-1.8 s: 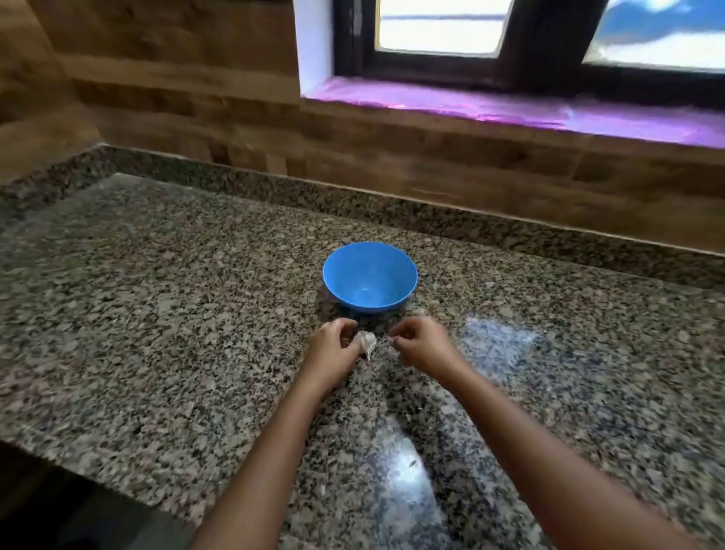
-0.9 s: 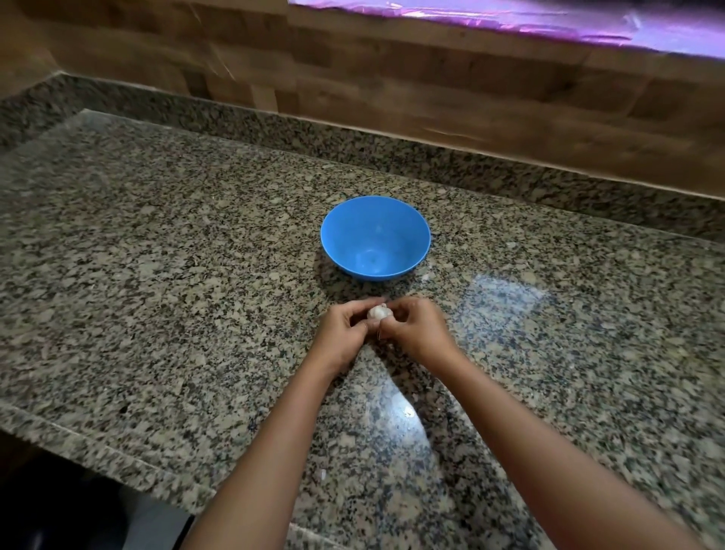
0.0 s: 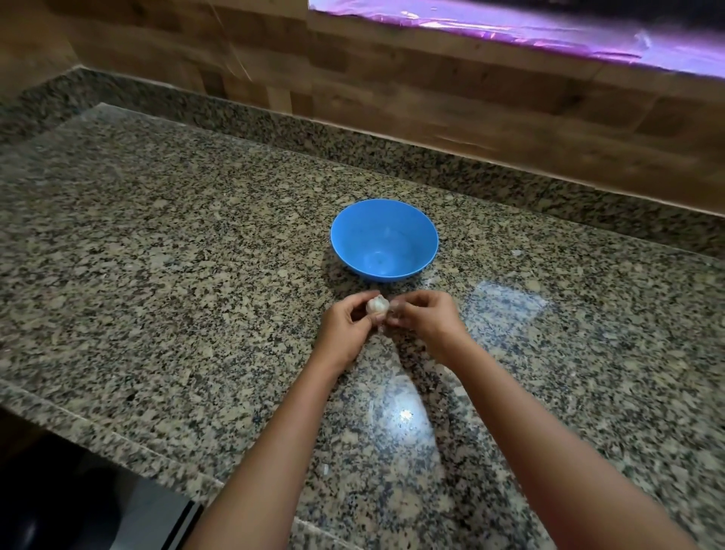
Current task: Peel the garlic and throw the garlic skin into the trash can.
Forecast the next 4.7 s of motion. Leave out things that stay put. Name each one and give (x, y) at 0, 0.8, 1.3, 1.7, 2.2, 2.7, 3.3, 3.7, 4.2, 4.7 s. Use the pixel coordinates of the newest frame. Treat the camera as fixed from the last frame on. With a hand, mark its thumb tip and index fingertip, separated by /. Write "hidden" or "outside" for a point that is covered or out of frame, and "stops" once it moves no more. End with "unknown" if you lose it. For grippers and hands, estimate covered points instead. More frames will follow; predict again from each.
white garlic bulb: (377, 306) (357, 304) stops
garlic clove: (395, 306) (460, 407) (458, 412) (457, 415) (456, 410) (455, 410) (472, 399) (471, 389) (464, 364) (465, 360)
left hand: (383, 312)/(378, 290) (435, 404)/(425, 361) (437, 411)/(428, 368) (436, 411)/(427, 367) (434, 412)/(426, 367) (434, 412)/(426, 367) (467, 407)/(468, 400) (465, 394)/(463, 387) (453, 375)/(448, 378) (459, 350)/(463, 355)
right hand: (392, 306)/(391, 306) (456, 409)/(460, 401) (460, 413)/(458, 408) (454, 410)/(456, 404) (451, 408)/(457, 398) (451, 407)/(454, 389) (480, 408)/(465, 404) (474, 399)/(465, 395) (466, 363)/(459, 364) (467, 361)/(456, 374)

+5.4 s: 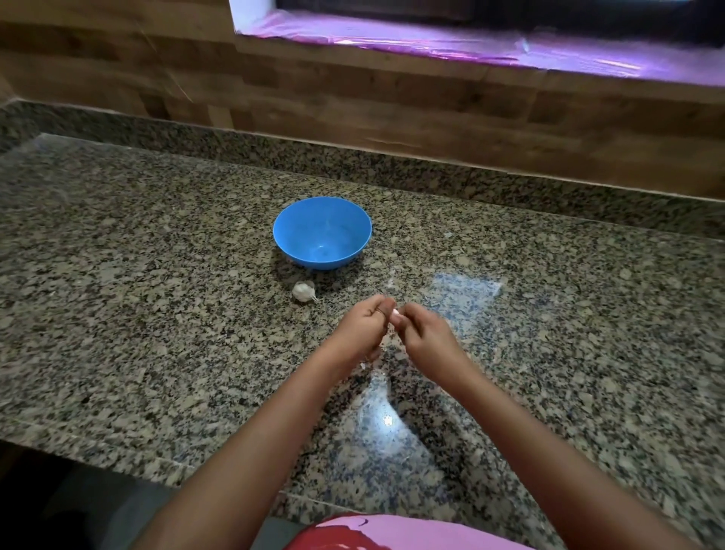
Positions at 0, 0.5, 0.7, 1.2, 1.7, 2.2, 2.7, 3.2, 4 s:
garlic clove: (394, 312) (393, 309) (395, 311) (402, 314) (403, 318) (400, 312) (396, 319) (400, 327) (401, 324)
left hand: (395, 300)/(401, 317) (391, 295)/(398, 316) (396, 300)/(403, 314) (405, 305)/(405, 323) (399, 316)/(402, 333) (398, 305)/(403, 324) (394, 317)/(400, 330) (389, 338)/(390, 332) (396, 326)/(400, 326)
right hand: (391, 319)/(388, 332) (392, 316)/(391, 329) (395, 311)/(396, 323) (403, 315)/(399, 329) (402, 322)/(398, 332) (399, 311)/(399, 326) (397, 327)/(397, 341) (405, 339)/(400, 346) (405, 334)/(408, 347)

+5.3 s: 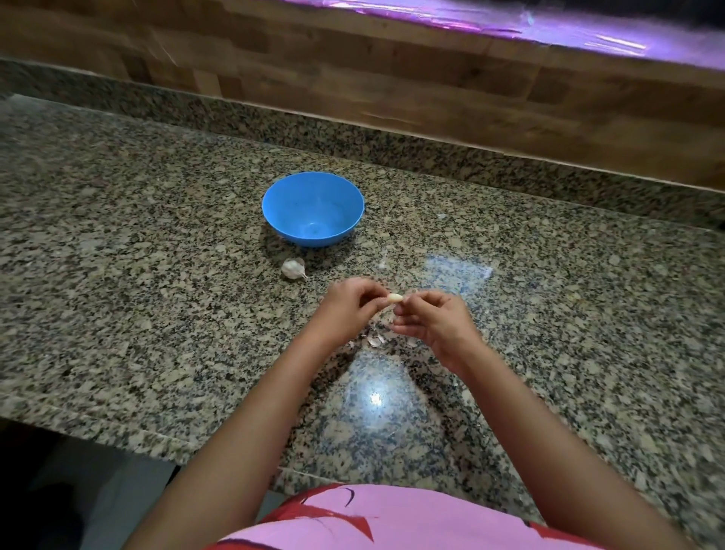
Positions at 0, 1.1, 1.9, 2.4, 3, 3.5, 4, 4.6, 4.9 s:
garlic clove: (394, 298) (311, 304) (301, 301) (291, 301) stops
papery garlic skin: hidden (399, 312) (366, 318) (401, 339) (431, 357) (304, 372) outside outside outside
garlic skin scraps: (376, 340) (376, 340) (376, 340) (376, 340) (382, 354) (260, 379) outside outside outside
left hand: (387, 299)/(387, 292) (376, 311)/(374, 308) (301, 298)/(299, 286) (339, 321)/(321, 290) (374, 368)/(387, 344) (260, 377)/(264, 364) outside outside outside
right hand: (401, 299)/(397, 305) (405, 314)/(405, 319) (368, 313)/(373, 318) (409, 335)/(412, 332) (434, 354)/(433, 350) (305, 366)/(307, 366) outside outside outside

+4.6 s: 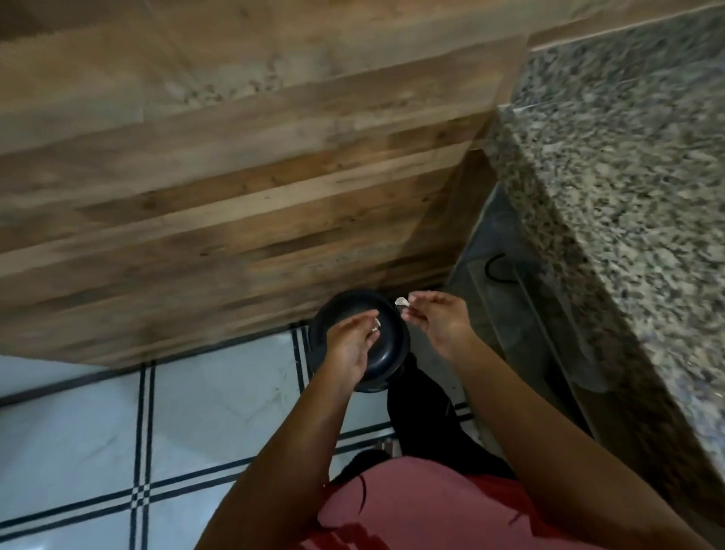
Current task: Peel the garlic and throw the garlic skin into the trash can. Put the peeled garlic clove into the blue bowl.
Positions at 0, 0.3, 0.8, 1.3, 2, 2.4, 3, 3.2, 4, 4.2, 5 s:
garlic skin scraps: (376, 324) (384, 302) (385, 313) (387, 300) (376, 305) hidden hidden hidden hidden hidden hidden
left hand: (376, 319)/(380, 315) (383, 298)/(384, 293) (381, 316)/(383, 304) (383, 303)/(385, 291) (374, 309)/(375, 305) (349, 293)/(363, 298) (359, 286)/(364, 293) (356, 298)/(367, 302) outside outside unknown
right hand: (409, 300)/(410, 299) (411, 290)/(412, 288) (407, 300)/(407, 296) (406, 288)/(408, 284) (395, 294)/(393, 293) (357, 272)/(354, 285) (379, 310)/(379, 282) (381, 274)/(373, 278) outside outside unknown

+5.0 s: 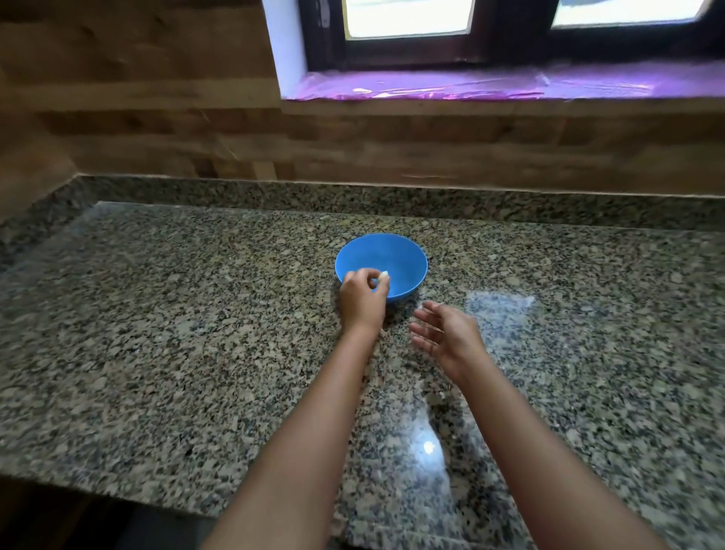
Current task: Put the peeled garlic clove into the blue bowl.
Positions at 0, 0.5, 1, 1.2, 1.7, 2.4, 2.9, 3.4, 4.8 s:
white garlic bulb: (363, 331) (370, 326) (389, 325) (396, 322) (380, 329) stops
garlic clove: hidden hidden hidden hidden (427, 339) (438, 382) (439, 390) (439, 387) (440, 348)
left hand: (383, 273)/(375, 275) (375, 322)/(357, 319) (399, 336)/(393, 315) (401, 332)/(395, 313) (388, 340)/(373, 314) (419, 388)/(411, 366) (419, 386)/(411, 367) (428, 396)/(419, 360) (441, 340)/(450, 351)
right hand: (430, 306)/(419, 305) (418, 318)/(412, 312) (395, 327)/(394, 323) (401, 322)/(400, 321) (428, 343)/(424, 343) (436, 379)/(436, 376) (439, 388)/(440, 384) (434, 380)/(439, 376) (438, 357)/(437, 368)

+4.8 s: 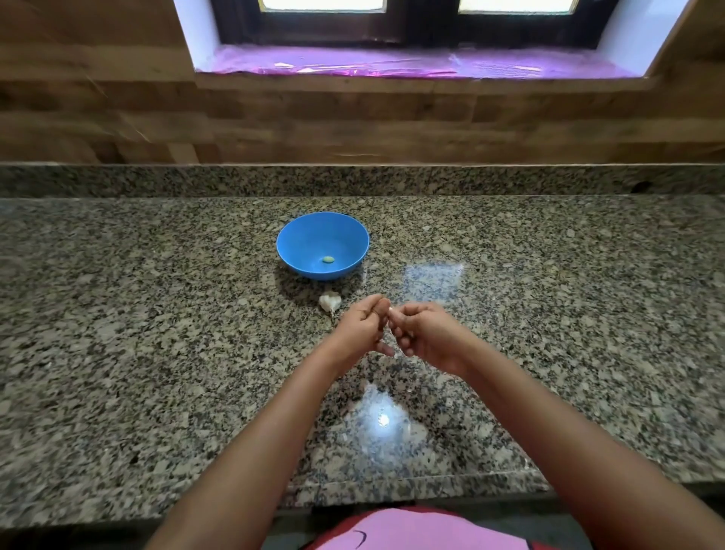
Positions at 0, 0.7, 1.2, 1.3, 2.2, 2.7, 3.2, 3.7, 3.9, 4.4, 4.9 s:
garlic clove: (390, 310) (389, 314) (395, 317) (395, 317) (398, 324) (397, 316) (396, 318) (403, 321) (402, 322) (408, 305) (409, 301)
left hand: (390, 302)/(398, 311) (386, 312)/(385, 309) (391, 315)/(388, 314) (392, 315)/(391, 314) (388, 326)/(392, 320) (396, 317)/(398, 312) (390, 316)/(394, 315) (399, 318)/(399, 318) (400, 312)/(401, 324) (408, 297)/(410, 315) (409, 292)/(415, 308)
right hand: (388, 318)/(388, 327) (390, 314)/(383, 316) (396, 324)/(388, 323) (396, 324)/(388, 323) (397, 327)/(391, 328) (397, 323)/(396, 320) (398, 324)/(397, 320) (405, 325)/(403, 324) (404, 326)/(403, 324) (407, 307)/(407, 321) (410, 299)/(410, 311)

